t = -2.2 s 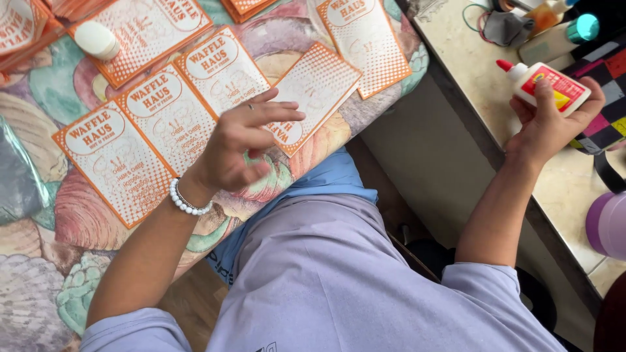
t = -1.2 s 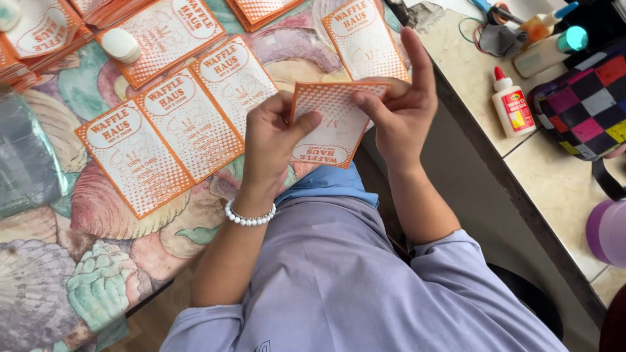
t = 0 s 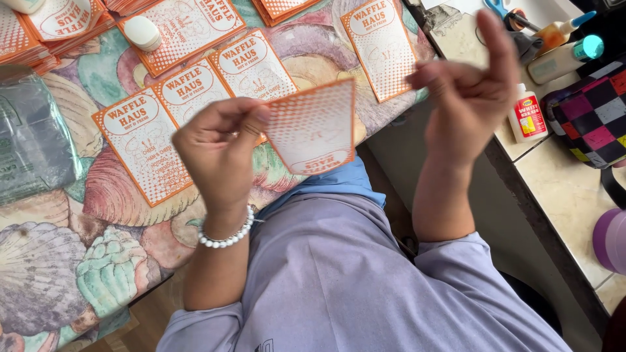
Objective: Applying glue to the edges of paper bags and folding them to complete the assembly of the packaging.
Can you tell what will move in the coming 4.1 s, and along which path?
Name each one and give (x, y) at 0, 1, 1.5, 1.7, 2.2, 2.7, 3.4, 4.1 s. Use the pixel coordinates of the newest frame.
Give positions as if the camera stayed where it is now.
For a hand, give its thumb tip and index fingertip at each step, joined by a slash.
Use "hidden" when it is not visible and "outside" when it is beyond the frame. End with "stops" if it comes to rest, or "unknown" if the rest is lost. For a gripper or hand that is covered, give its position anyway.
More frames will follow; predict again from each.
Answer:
orange Waffle Haus paper bag: (313, 127) (285, 140) (294, 124) (314, 126) (328, 113) (336, 120) (305, 151) (324, 138)
left hand: (271, 106)/(263, 105) (283, 117)/(277, 117) (268, 116)/(250, 83) (287, 100)/(280, 99) (281, 102)/(271, 91) (285, 113)/(282, 107) (314, 181)/(306, 149) (331, 175)/(311, 145)
right hand: (422, 65)/(482, 19) (329, 98)/(380, 11) (342, 125)/(352, 49) (354, 120)/(372, 43) (384, 84)/(433, 28) (385, 74)/(429, 23) (313, 148)/(309, 127) (351, 174)/(354, 162)

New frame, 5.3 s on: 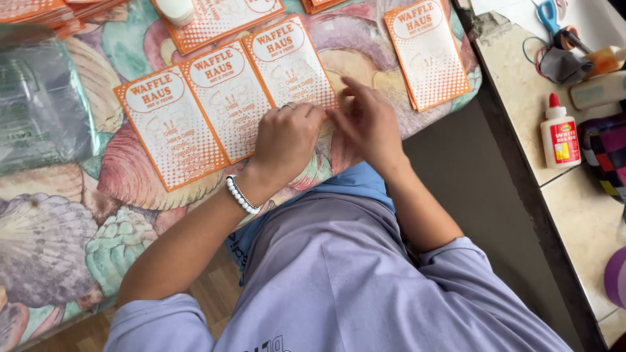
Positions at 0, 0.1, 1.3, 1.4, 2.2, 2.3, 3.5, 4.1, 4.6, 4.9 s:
white glue bottle with red tip: (560, 137) (560, 137) (560, 137) (560, 137) (560, 137) (560, 137) (588, 140) (375, 123) (368, 125) (369, 124)
orange Waffle Haus paper bag: (290, 70) (285, 79) (288, 79) (288, 76) (352, 84) (350, 91) (350, 92) (337, 85) (316, 82) (310, 83)
left hand: (312, 122)/(317, 116) (295, 119)/(298, 110) (287, 126)/(284, 93) (287, 127)/(284, 92) (289, 92)/(297, 105) (286, 106)/(297, 110) (312, 130)/(327, 97) (318, 142)/(324, 103) stops
right hand: (329, 115)/(342, 80) (317, 116)/(331, 76) (301, 75)/(319, 28) (301, 77)/(313, 31) (382, 68)/(403, 26) (382, 74)/(398, 30) (618, 135)/(622, 138) (362, 127)/(383, 107) (343, 130)/(370, 123) (353, 124)/(380, 115)

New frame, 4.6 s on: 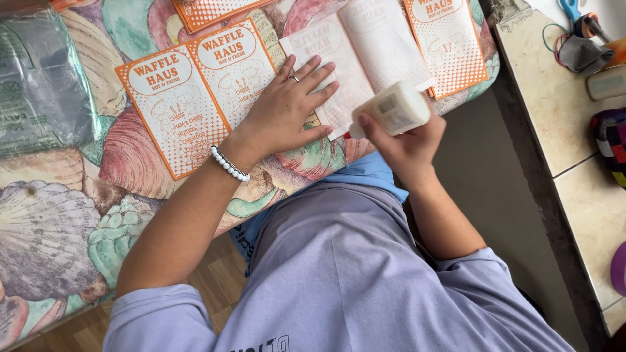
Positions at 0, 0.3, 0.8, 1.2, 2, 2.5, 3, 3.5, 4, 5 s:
white glue bottle with red tip: (392, 110) (390, 109) (401, 110) (402, 109) (391, 119) (431, 99) (522, 100) (544, 101) (531, 84) (393, 110)
orange Waffle Haus paper bag: (358, 57) (356, 60) (359, 63) (359, 62) (359, 63) (360, 63) (351, 78) (349, 50) (329, 42) (358, 82)
left hand: (330, 132)/(338, 85) (329, 133)/(337, 86) (330, 133)/(337, 87) (329, 133)/(337, 87) (330, 133)/(337, 86) (330, 133)/(338, 87) (335, 66)/(321, 17) (326, 24)/(318, 4) (288, 41)/(308, 28) (337, 131)/(323, 84)
right hand: (361, 116)/(389, 109) (370, 109)/(399, 101) (381, 110)/(404, 112) (384, 109)/(409, 106) (376, 115)/(400, 124) (415, 96)/(439, 97) (508, 96)/(517, 104) (523, 97)/(522, 109) (514, 80)/(530, 74) (371, 113)/(385, 114)

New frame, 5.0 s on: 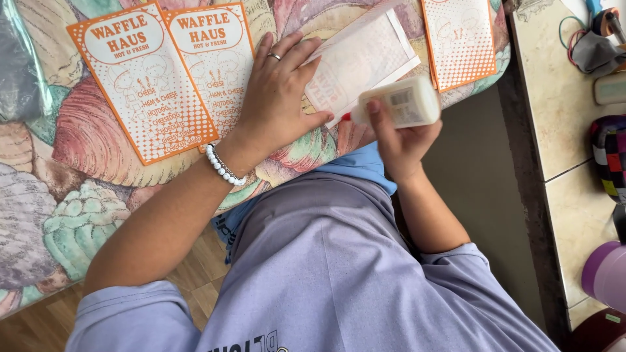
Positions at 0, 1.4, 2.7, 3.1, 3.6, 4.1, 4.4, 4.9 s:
white glue bottle with red tip: (398, 106) (390, 113) (477, 58) (535, 47) (589, 108) (597, 103) stops
orange Waffle Haus paper bag: (358, 65) (358, 65) (361, 66) (362, 64) (394, 64) (368, 61) (422, 69) (442, 107)
left hand: (331, 118)/(320, 63) (331, 117)/(311, 83) (330, 115)/(307, 85) (330, 115)/(315, 81) (353, 97)/(319, 102) (353, 48)/(356, 0) (398, 80)/(388, 67) (436, 93)/(428, 85)
right hand: (371, 103)/(385, 104) (374, 109)/(401, 104) (462, 45)/(471, 55) (548, 41)/(543, 25) (590, 101)/outside (564, 89)/(620, 84) (467, 63)/outside (464, 93)/outside

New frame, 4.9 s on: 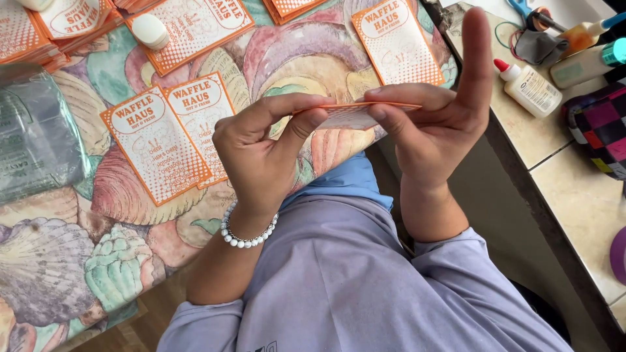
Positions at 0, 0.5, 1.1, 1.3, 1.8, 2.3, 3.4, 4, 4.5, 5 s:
orange Waffle Haus paper bag: (350, 115) (337, 138) (312, 123) (309, 111) (330, 115) (340, 126) (309, 140) (343, 142) (401, 54) (401, 49)
orange Waffle Haus paper bag: (203, 121) (203, 121) (203, 121) (203, 121) (203, 121) (203, 121) (203, 121) (203, 121) (209, 125) (238, 111)
left hand: (323, 105)/(320, 102) (309, 111)/(306, 109) (282, 114)/(276, 112) (246, 116)/(245, 111) (269, 102)/(266, 97) (268, 116)/(263, 111) (302, 166)/(286, 126) (332, 181)/(309, 139) (256, 170)/(235, 139) (280, 124)/(288, 109)
right hand: (371, 102)/(480, 30) (361, 100)/(454, 22) (352, 82)/(355, 80) (352, 117)/(380, 45) (384, 110)/(439, 32) (413, 81)/(484, 31) (301, 132)/(293, 108) (363, 168)/(396, 124) (436, 59)/(445, 6) (376, 96)/(393, 58)

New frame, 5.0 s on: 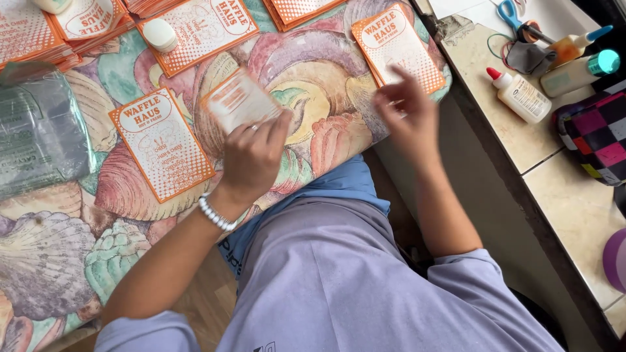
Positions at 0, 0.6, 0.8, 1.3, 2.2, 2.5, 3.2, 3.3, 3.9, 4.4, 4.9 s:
white glue bottle with red tip: (522, 96) (522, 96) (522, 96) (522, 96) (516, 97) (588, 101) (349, 125) (336, 130) (333, 138) (334, 137) (345, 132)
orange Waffle Haus paper bag: (243, 110) (314, 66) (306, 68) (296, 82) (322, 73) (319, 75) (294, 83) (288, 80) (272, 89) (282, 79) (282, 79)
left hand: (282, 125)/(290, 110) (277, 105)/(294, 67) (293, 123)/(316, 92) (294, 141)/(292, 123) (314, 129)/(331, 103) (322, 126)/(332, 99) (295, 141)/(320, 108) (297, 146)/(319, 109) (295, 148)/(323, 106) (292, 140)/(335, 93) (301, 137)/(332, 95)
right hand: (374, 101)/(390, 65) (340, 98)/(337, 70) (344, 92)/(331, 67) (407, 91)/(414, 68) (514, 120)/(524, 96) (615, 100)/(596, 91) (340, 130)/(359, 116) (327, 133)/(342, 119) (328, 138)/(350, 129) (328, 138)/(350, 128) (337, 131)/(362, 119)

